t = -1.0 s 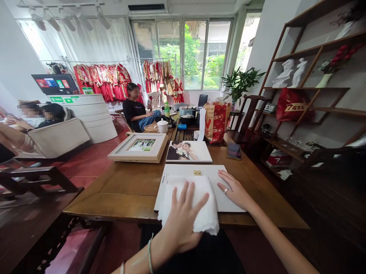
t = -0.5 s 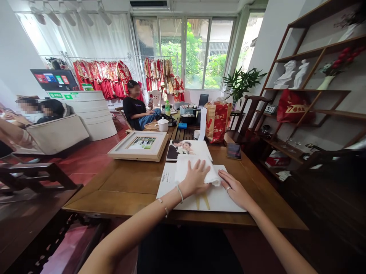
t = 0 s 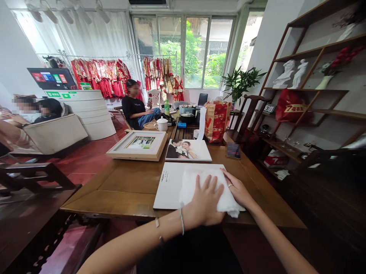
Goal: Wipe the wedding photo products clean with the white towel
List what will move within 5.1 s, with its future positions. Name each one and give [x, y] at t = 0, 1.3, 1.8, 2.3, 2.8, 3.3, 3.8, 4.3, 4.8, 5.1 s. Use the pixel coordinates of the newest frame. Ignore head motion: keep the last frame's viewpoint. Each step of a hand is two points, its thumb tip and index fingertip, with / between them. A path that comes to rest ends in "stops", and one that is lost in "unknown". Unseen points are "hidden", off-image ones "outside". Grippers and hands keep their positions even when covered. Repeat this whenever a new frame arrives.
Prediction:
white towel: [208, 191] [202, 179] [203, 182] [204, 199] [197, 171] [193, 199] [189, 170] [187, 203] [177, 170] [174, 185]
left hand: [228, 214]/[224, 187] [220, 193]/[214, 173] [222, 199]/[217, 177] [223, 226]/[222, 193] [212, 181]/[211, 167] [210, 226]/[213, 190] [203, 177]/[204, 166] [201, 232]/[209, 194] [187, 184]/[193, 166] [185, 204]/[194, 180]

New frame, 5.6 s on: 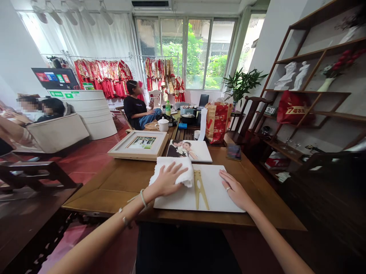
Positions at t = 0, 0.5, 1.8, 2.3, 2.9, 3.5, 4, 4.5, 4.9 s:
white towel: [172, 173] [166, 188] [171, 179] [176, 192] [181, 174] [187, 180] [192, 177] [200, 181] [203, 177]
left hand: [182, 184]/[188, 169] [178, 206]/[185, 182] [181, 192]/[188, 174] [188, 212]/[194, 185] [192, 186]/[196, 170] [199, 196]/[205, 176] [206, 196]/[208, 176] [217, 199]/[215, 179] [219, 196]/[217, 176]

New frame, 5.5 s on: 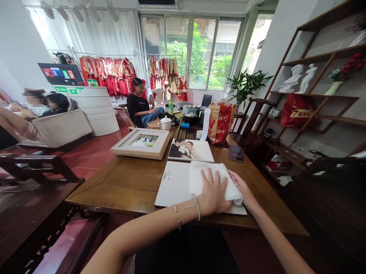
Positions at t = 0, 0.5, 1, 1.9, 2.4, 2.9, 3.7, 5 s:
white towel: [213, 183] [213, 197] [207, 172] [203, 170] [206, 200] [191, 171] [187, 176] [168, 181]
left hand: [234, 202]/[227, 178] [236, 219]/[226, 190] [223, 186]/[218, 171] [221, 185]/[217, 172] [224, 229]/[226, 197] [206, 179]/[207, 168] [200, 191]/[204, 173] [179, 200]/[187, 178]
right hand: [230, 177]/[225, 170] [226, 182]/[221, 173] [228, 186]/[222, 173] [227, 184]/[220, 174] [226, 180]/[220, 171] [226, 183]/[221, 174] unknown

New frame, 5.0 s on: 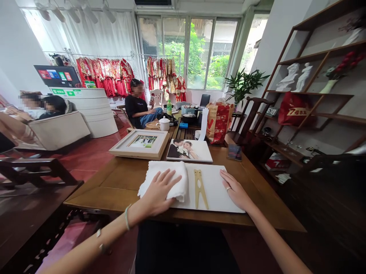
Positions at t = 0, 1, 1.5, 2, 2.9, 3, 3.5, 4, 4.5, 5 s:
white towel: [164, 181] [168, 180] [174, 173] [174, 192] [180, 187] [180, 186] [185, 172] [189, 189] [195, 173] [202, 187]
left hand: [174, 198]/[182, 178] [179, 197]/[184, 178] [183, 186]/[189, 173] [186, 212]/[194, 189] unknown

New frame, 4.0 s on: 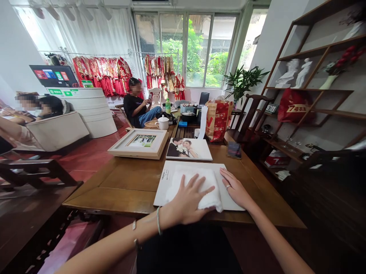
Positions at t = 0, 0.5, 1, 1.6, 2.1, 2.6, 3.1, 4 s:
white towel: [193, 190] [198, 172] [206, 187] [212, 195] [204, 177] [207, 201] [198, 170] [192, 169]
left hand: [215, 211]/[216, 189] [220, 187]/[217, 172] [230, 206]/[226, 185] [237, 221]/[231, 192] [225, 193]/[221, 177] [232, 229]/[229, 199] [217, 179]/[215, 169] [210, 179]/[210, 168]

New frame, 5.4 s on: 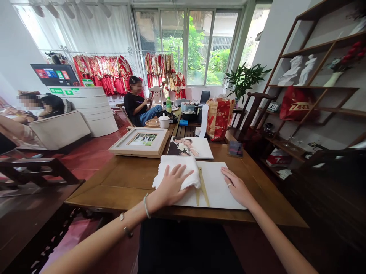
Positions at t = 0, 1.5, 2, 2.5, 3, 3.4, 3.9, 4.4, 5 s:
white towel: [177, 173] [172, 167] [175, 188] [176, 167] [176, 179] [181, 181] [186, 183] [196, 169] [204, 176]
left hand: [190, 187]/[194, 172] [185, 179]/[188, 166] [193, 212]/[197, 187] [189, 178]/[193, 166] [194, 197]/[197, 180] unknown

